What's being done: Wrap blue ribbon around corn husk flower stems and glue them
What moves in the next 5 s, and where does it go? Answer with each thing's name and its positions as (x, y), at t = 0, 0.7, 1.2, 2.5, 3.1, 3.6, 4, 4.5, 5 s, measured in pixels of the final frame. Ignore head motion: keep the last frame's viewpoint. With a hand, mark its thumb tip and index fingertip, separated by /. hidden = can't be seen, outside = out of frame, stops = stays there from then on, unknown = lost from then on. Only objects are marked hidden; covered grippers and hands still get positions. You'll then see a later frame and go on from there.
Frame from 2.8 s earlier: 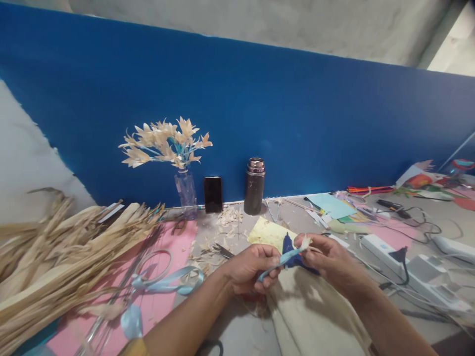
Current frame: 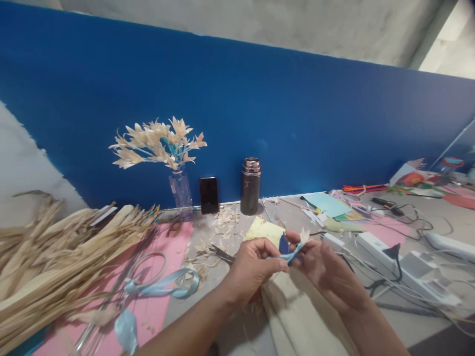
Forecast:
corn husk flower with blue ribbon stem: (296, 248) (297, 253) (297, 250) (293, 255) (299, 257) (291, 252) (241, 259) (220, 255) (214, 251)
left hand: (291, 266)/(279, 263) (291, 265)/(283, 265) (293, 264)/(280, 263) (285, 266)/(286, 274) (297, 269)/(284, 267) (279, 261)/(279, 269) (240, 275)/(237, 276) (220, 267)/(221, 270) (210, 266)/(211, 269)
right hand: (317, 240)/(291, 236) (303, 235)/(305, 248) (313, 245)/(293, 241) (299, 240)/(297, 246) (304, 248)/(299, 249) (299, 241)/(294, 245) (269, 243)/(269, 259) (218, 263)/(222, 258) (233, 247)/(235, 266)

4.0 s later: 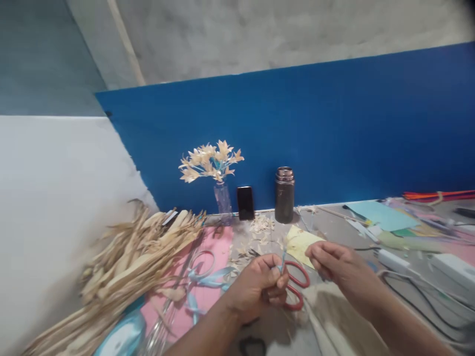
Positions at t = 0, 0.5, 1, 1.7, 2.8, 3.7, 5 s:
corn husk flower with blue ribbon stem: (284, 259) (262, 255) (257, 251) (261, 252) (268, 261) (272, 257) (286, 243)
left hand: (284, 272)/(280, 275) (263, 265)/(264, 269) (256, 262)/(255, 267) (248, 257)/(252, 264) (267, 268)/(269, 272) (269, 268)/(264, 275) (281, 267)/(275, 276)
right hand: (310, 248)/(310, 264) (261, 262)/(264, 258) (273, 250)/(276, 268) (271, 262)/(281, 270) (266, 265)/(265, 269) (270, 258)/(271, 267) (286, 248)/(283, 255)

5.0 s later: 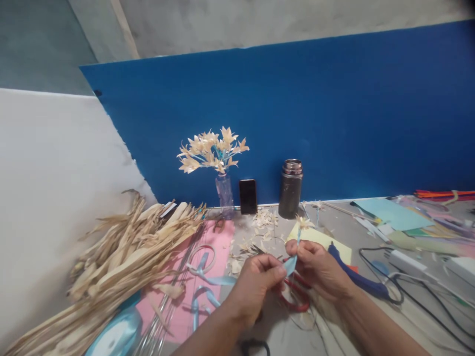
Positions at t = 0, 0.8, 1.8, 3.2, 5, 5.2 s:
corn husk flower with blue ribbon stem: (297, 243) (295, 250) (288, 250) (290, 251) hidden (318, 233)
dark blue hot glue gun: (356, 278) (356, 278) (356, 278) (356, 278) (361, 262) (369, 260)
left hand: (291, 270)/(283, 278) (288, 269)/(280, 277) (281, 268)/(275, 272) (280, 264)/(275, 271) unknown
right hand: (298, 249)/(293, 256) (287, 247)/(301, 260) (282, 253)/(285, 262) (287, 257)/(285, 260) (366, 272)/(358, 268) (373, 269)/(366, 264)

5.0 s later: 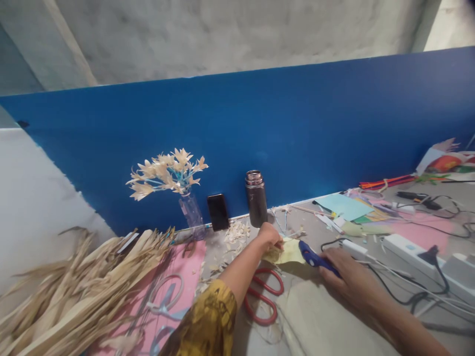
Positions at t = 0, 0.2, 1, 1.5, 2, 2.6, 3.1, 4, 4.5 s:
corn husk flower with blue ribbon stem: hidden (286, 238) (247, 240) (245, 244) (247, 246) (247, 247) (247, 246) (256, 252) (264, 262)
dark blue hot glue gun: (318, 260) (322, 257) (277, 257) (276, 263) (274, 265) (274, 268) (276, 263) (289, 285) (289, 285)
right hand: (323, 269)/(319, 266) (327, 265)/(323, 261) (283, 271)/(292, 288) (286, 292)/(277, 277) (283, 297)/(270, 274) (286, 297)/(272, 284) (285, 288)/(275, 279) (281, 258)/(283, 264) (271, 241)/(273, 245)

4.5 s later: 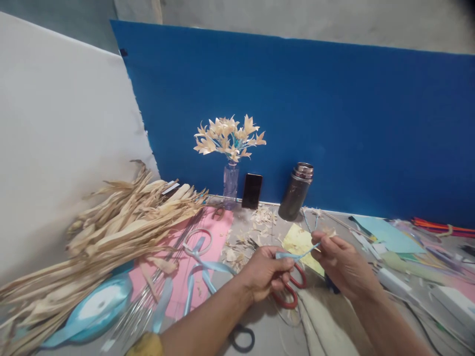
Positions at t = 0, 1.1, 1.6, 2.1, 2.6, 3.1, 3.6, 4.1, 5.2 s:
corn husk flower with blue ribbon stem: (307, 252) (308, 245) (312, 250) (316, 253) (317, 256) (306, 246) (310, 249) stops
left hand: (300, 262)/(292, 265) (298, 262)/(290, 266) (302, 269)/(300, 270) (301, 269)/(296, 271) (304, 268)/(293, 269) (302, 261)/(292, 262) (306, 265)/(299, 273) (301, 262)/(293, 275) (284, 258)/(287, 265)
right hand: (320, 236)/(317, 240) (331, 233)/(336, 260) (325, 237)/(322, 247) (329, 247)/(318, 243) (332, 247)/(327, 250) (322, 245)/(311, 234) (319, 245)/(308, 241) (319, 249)/(315, 255) (343, 242)/(340, 261)

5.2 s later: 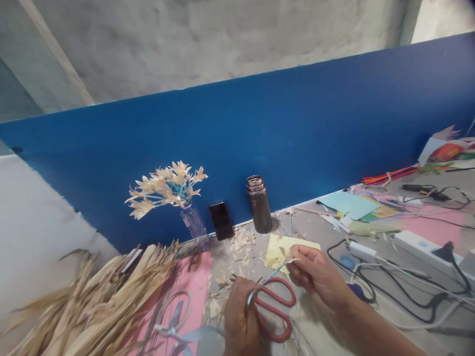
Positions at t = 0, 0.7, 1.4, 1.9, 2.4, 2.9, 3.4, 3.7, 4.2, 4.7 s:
corn husk flower with blue ribbon stem: (277, 270) (278, 274) (282, 274) (273, 266) (278, 274) (280, 274) (270, 261) (268, 253) (289, 235) (289, 237)
dark blue hot glue gun: (356, 291) (356, 291) (356, 291) (356, 291) (356, 291) (356, 291) (320, 282) (321, 282) (324, 280) (352, 266)
left hand: (255, 293)/(262, 299) (272, 300)/(271, 311) (274, 290)/(280, 306) (269, 289)/(261, 297) (271, 292)/(270, 298) (273, 291)/(271, 298) (263, 288)/(261, 296) (260, 265)/(261, 271) (291, 236)/(287, 235) (282, 249)/(282, 255)
right hand: (291, 254)/(300, 271) (283, 266)/(271, 260) (286, 254)/(297, 264) (282, 251)/(277, 255) (279, 257)/(290, 264) (281, 256)/(295, 271) (335, 283)/(331, 279) (338, 289)/(331, 284) (338, 289)/(326, 278) (364, 282)/(347, 281)

